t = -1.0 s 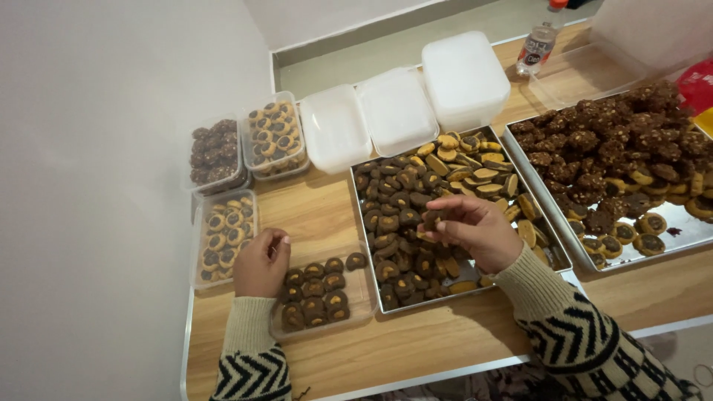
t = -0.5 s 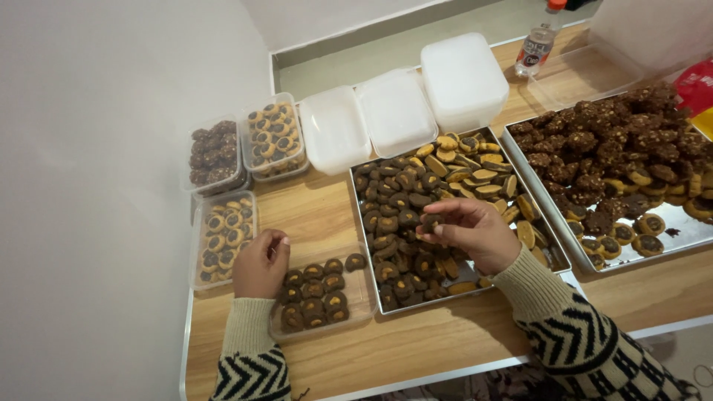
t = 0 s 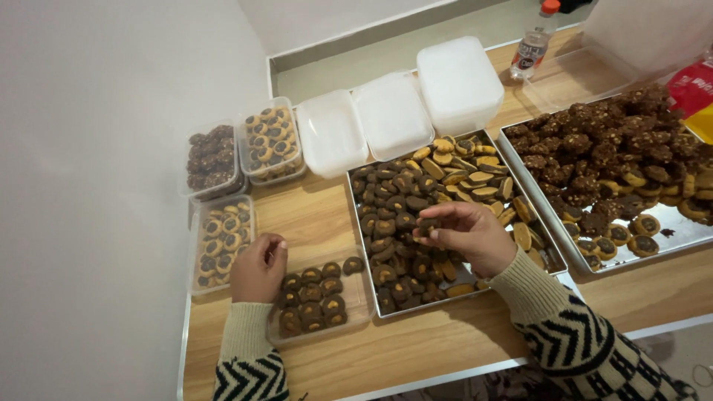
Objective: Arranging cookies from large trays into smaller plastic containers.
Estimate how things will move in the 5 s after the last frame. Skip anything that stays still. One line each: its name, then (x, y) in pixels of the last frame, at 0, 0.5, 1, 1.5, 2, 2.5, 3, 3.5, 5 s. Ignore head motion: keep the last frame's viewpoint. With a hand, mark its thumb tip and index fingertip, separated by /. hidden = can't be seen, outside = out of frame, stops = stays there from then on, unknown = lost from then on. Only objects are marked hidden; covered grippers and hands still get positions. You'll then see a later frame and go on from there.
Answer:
round chocolate cookie with nut topping: (428, 226) (428, 226) (428, 226) (429, 227) (430, 226) (423, 234) (413, 253) (410, 263) (404, 252)
right hand: (427, 238)/(421, 212) (429, 234)/(419, 210) (430, 232)/(421, 211) (431, 233)/(422, 214) (430, 231)/(421, 210) (426, 239)/(417, 221) (415, 255)/(406, 247) (410, 266)/(401, 259) (407, 253)/(401, 247)

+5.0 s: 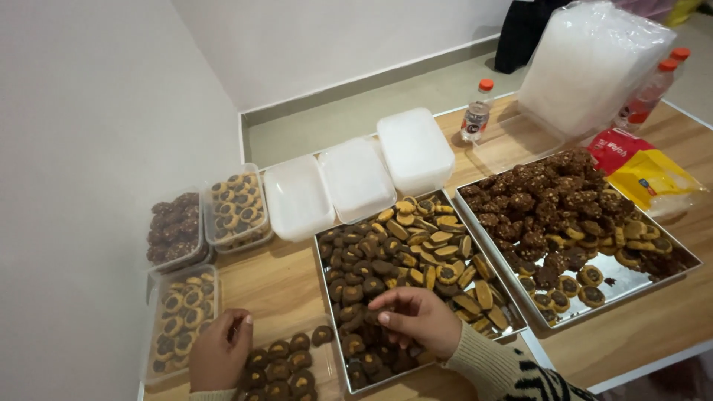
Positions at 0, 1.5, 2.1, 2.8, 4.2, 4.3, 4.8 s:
round chocolate cookie with nut topping: (375, 315) (334, 332) (330, 341) stops
right hand: (378, 317)/(372, 310) (335, 350)/(324, 338) (331, 358)/(328, 342) (332, 351)/(334, 338) (422, 301)/(407, 276) (420, 303)/(405, 276) (407, 303)/(399, 277)

